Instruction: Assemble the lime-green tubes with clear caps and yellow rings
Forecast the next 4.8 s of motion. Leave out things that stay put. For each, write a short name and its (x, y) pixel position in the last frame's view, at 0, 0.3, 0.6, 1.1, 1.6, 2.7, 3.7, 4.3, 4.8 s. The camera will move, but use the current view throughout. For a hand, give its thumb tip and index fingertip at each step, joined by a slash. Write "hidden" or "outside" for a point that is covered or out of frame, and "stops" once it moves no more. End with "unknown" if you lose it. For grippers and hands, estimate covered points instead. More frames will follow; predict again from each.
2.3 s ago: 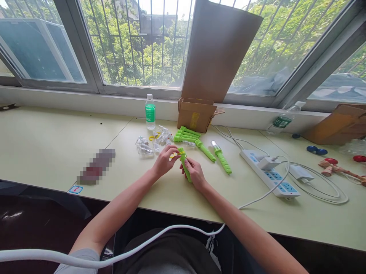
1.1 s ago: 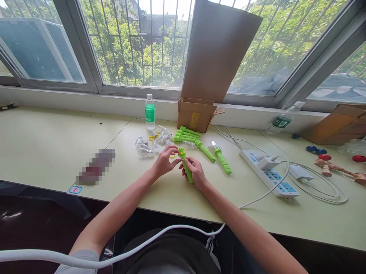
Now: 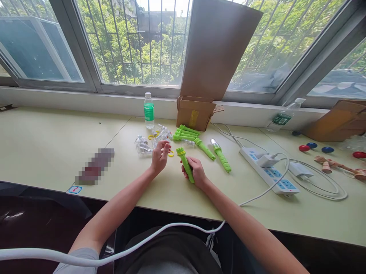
lime-green tube: (186, 165) (185, 164) (189, 155) (188, 154) (190, 153) (189, 148) (187, 150) (188, 152) (190, 146)
white insert with red tip: hidden hidden hidden hidden (168, 138) (174, 139) (175, 145) (177, 145) (183, 136)
left hand: (168, 146)/(170, 144) (169, 146)/(170, 145) (168, 144)/(169, 146) (169, 144)/(168, 145) (175, 146)/(170, 142) (166, 140)/(169, 139) (172, 142)/(172, 139) (176, 144)/(174, 139) (174, 143)/(171, 134)
right hand: (187, 158)/(183, 164) (187, 158)/(183, 163) (191, 149)/(184, 154) (188, 145)/(184, 151) (191, 146)/(186, 151) (187, 151)/(187, 145) (186, 154)/(186, 147) (187, 156)/(185, 151) (188, 148)/(188, 144)

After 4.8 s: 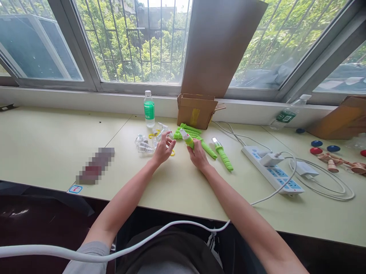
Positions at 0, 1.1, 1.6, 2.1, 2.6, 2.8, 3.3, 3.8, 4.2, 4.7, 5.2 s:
lime-green tube: (191, 145) (199, 143) (192, 145) (188, 148) stops
white insert with red tip: (184, 135) (197, 128) (183, 135) (178, 140) hidden hidden hidden hidden hidden hidden hidden
clear plastic cap: hidden (165, 142) (164, 135) (171, 136) (174, 140) stops
left hand: (175, 142)/(171, 132) (179, 152)/(178, 146) (166, 133)/(168, 135) (172, 137)/(171, 137) (180, 144)/(178, 141) (180, 144)/(178, 142) (178, 143)/(175, 140) stops
right hand: (189, 147)/(190, 143) (195, 145)/(197, 146) (190, 149)/(190, 146) (186, 151)/(186, 147) (185, 153)/(186, 145) (185, 153)/(187, 147) (185, 153)/(185, 146) (186, 152)/(186, 147) (185, 153)/(186, 150) stops

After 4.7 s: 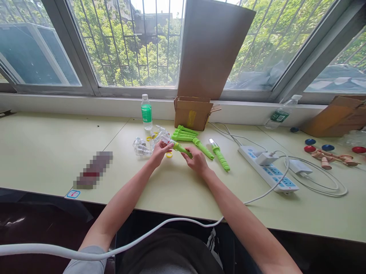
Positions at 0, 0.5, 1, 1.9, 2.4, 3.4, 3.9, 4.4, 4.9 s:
lime-green tube: (183, 151) (183, 151) (183, 151) (178, 152) (172, 156) (167, 161) (167, 160) (168, 162) (166, 160)
clear plastic cap: (169, 142) (169, 142) (169, 142) (164, 143) (158, 146) (152, 149) stops
left hand: (173, 145)/(171, 143) (174, 145)/(172, 143) (174, 145)/(173, 143) (165, 139)/(166, 139) (154, 134)/(157, 139) (141, 133)/(151, 138) (142, 131)/(153, 137) stops
right hand: (183, 154)/(183, 152) (183, 154)/(183, 153) (182, 155)/(181, 154) (178, 157)/(178, 154) (175, 160)/(175, 156) (168, 161)/(166, 166) (167, 163)/(166, 164) (169, 159)/(166, 167) (167, 159)/(167, 167)

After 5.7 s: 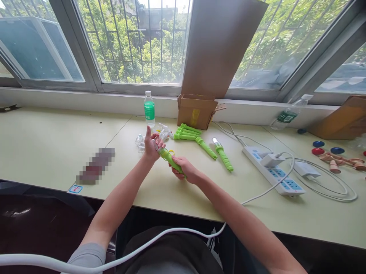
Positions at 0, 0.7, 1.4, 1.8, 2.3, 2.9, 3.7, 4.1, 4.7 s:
lime-green tube: (173, 162) (172, 162) (170, 159) (170, 160) (177, 153) (202, 142) (200, 141) (192, 144) (210, 148)
lime-green tube: (206, 148) (206, 148) (206, 148) (206, 148) (206, 148) (202, 146) (190, 158) (189, 166) (189, 166)
clear plastic cap: (158, 148) (158, 148) (158, 148) (157, 147) (163, 138) (199, 127) (196, 126) (185, 131) (204, 135)
yellow ring: (171, 153) (171, 153) (171, 153) (171, 153) (171, 153) (173, 153) (175, 153) (175, 153) (185, 153)
left hand: (147, 126)/(157, 136) (148, 126)/(157, 137) (148, 127)/(156, 137) (147, 127)/(156, 137) (150, 129)/(156, 132) (180, 152)/(176, 153) (171, 154)/(176, 151) (173, 154)/(173, 154) (184, 158)/(191, 156)
right hand: (172, 156)/(170, 167) (172, 156)/(171, 167) (172, 157)/(171, 166) (171, 158)/(171, 166) (176, 157)/(174, 152) (202, 145)/(203, 143) (198, 145)/(199, 144) (192, 148)/(193, 145) (209, 147)/(210, 147)

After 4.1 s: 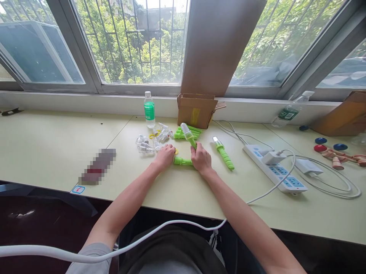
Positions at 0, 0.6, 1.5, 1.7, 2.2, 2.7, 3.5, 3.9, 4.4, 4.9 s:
lime-green tube: (193, 143) (211, 147) (214, 151) (214, 151) (214, 151) (219, 156) (219, 155) (216, 153) stops
lime-green tube: (186, 162) (186, 162) (195, 165) (195, 165) (191, 162) (190, 161) (189, 162) stops
lime-green tube with clear cap: (224, 154) (224, 154) (224, 154) (224, 154) (224, 154) (227, 154) (233, 154) (233, 154) (232, 153) (226, 153)
clear plastic cap: (186, 130) (204, 134) (209, 139) (209, 139) (208, 139) (206, 140) (210, 140) (206, 140) stops
yellow ring: (176, 152) (186, 152) (191, 158) (191, 157) (187, 153) (183, 151) (181, 150) (172, 140) stops
left hand: (174, 153)/(174, 154) (185, 157)/(192, 155) (191, 167)/(192, 165) (190, 167)/(192, 165) (188, 165)/(188, 161) (187, 164)/(186, 160) (185, 157)/(186, 156) (183, 151)/(180, 154) (179, 146)/(175, 151) (179, 148)/(175, 149)
right hand: (193, 148)/(194, 145) (209, 146)/(211, 145) (213, 154)/(213, 153) (212, 153)/(212, 153) (204, 147)/(205, 143) (202, 148)/(204, 148) (208, 148)/(212, 147) (216, 147)/(221, 144) (217, 146)/(222, 145) (212, 146)/(219, 145)

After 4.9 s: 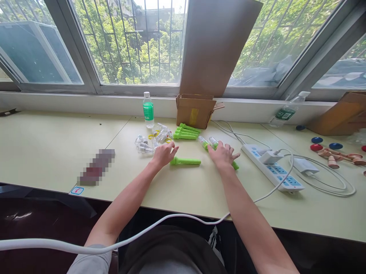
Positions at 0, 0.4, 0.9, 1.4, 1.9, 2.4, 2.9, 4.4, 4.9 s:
lime-green tube: (186, 161) (186, 161) (186, 161) (186, 161) (186, 161) (184, 161) (189, 150) stops
left hand: (178, 148)/(174, 149) (178, 149)/(174, 149) (177, 149)/(174, 149) (172, 146)/(174, 145) (171, 148)/(173, 145) (172, 148)/(174, 145) (169, 148)/(174, 146) (174, 145)/(173, 145) (170, 142)/(173, 142)
right hand: (210, 146)/(218, 145) (209, 147)/(217, 146) (210, 147)/(217, 146) (211, 145)/(215, 142) (196, 146)/(195, 142) (183, 167)/(183, 159) (187, 154)/(187, 152) stops

